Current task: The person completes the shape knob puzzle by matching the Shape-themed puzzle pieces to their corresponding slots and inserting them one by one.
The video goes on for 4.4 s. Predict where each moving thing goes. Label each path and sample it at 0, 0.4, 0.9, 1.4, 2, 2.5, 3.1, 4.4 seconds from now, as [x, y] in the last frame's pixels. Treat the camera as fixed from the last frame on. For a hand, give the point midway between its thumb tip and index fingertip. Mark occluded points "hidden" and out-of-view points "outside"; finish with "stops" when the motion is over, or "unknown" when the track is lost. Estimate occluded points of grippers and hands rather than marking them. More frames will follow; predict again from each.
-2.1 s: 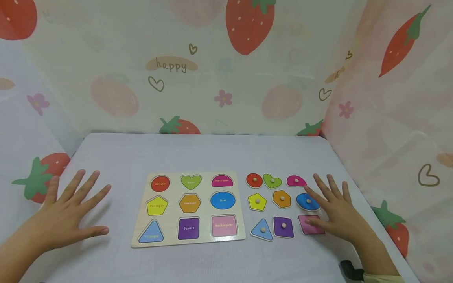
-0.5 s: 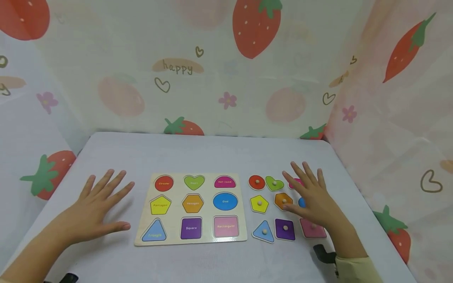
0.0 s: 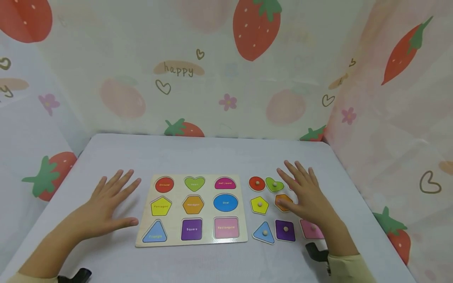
left hand: [144, 197] [150, 195] [154, 194] [153, 200] [153, 206] stops
right hand: [271, 183] [268, 177] [260, 171] [256, 165] [254, 163] [252, 168] [252, 176] [252, 182]

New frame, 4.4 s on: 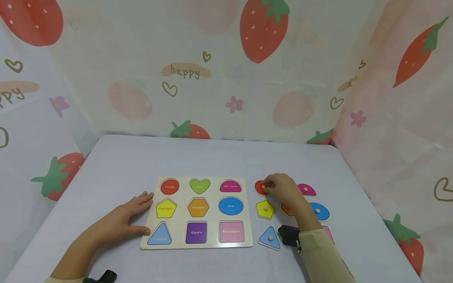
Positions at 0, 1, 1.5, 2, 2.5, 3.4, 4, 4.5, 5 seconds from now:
red circle puzzle piece: [263, 187] [266, 179] [250, 174] [224, 173] [197, 172] [170, 181] [170, 185] stops
right hand: [258, 185] [259, 177] [246, 172] [222, 171] [197, 170] [171, 177] [170, 180] stops

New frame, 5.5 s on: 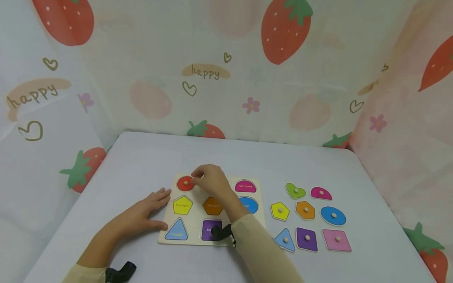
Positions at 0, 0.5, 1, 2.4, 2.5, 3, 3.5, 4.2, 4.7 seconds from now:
green heart puzzle piece: [295, 191] [295, 191] [295, 191] [295, 191] [295, 191] [295, 191] [296, 191] [292, 179] [286, 176]
right hand: [192, 175] [201, 173] [213, 175] [281, 161] [285, 163] [288, 176] [287, 186] [284, 177] [279, 174]

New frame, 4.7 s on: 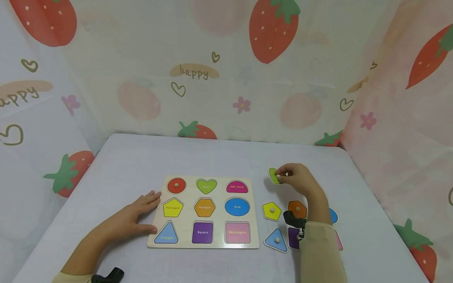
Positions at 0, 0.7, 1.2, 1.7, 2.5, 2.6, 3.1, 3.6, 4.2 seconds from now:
green heart puzzle piece: [277, 176] [267, 170] [259, 168] [250, 170] [229, 174] [225, 174] [214, 175] [208, 179] [205, 183]
right hand: [270, 174] [261, 168] [254, 167] [246, 168] [225, 171] [222, 171] [212, 171] [207, 174] [205, 179]

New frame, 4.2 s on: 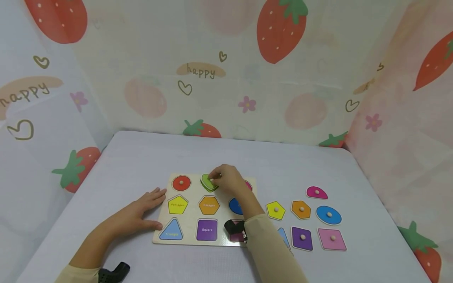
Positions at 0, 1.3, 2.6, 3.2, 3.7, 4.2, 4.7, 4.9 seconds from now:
right hand: [209, 177] [208, 180] [230, 172] [248, 164] [279, 156] [299, 159] [309, 174] [309, 179]

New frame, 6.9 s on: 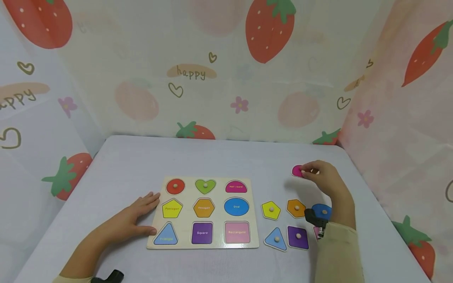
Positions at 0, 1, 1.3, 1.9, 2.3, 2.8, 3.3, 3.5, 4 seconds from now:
magenta semicircle puzzle piece: [302, 171] [272, 166] [261, 168] [240, 172] [234, 180] [234, 186] stops
right hand: [293, 170] [265, 165] [255, 167] [237, 170] [231, 177] [231, 181] stops

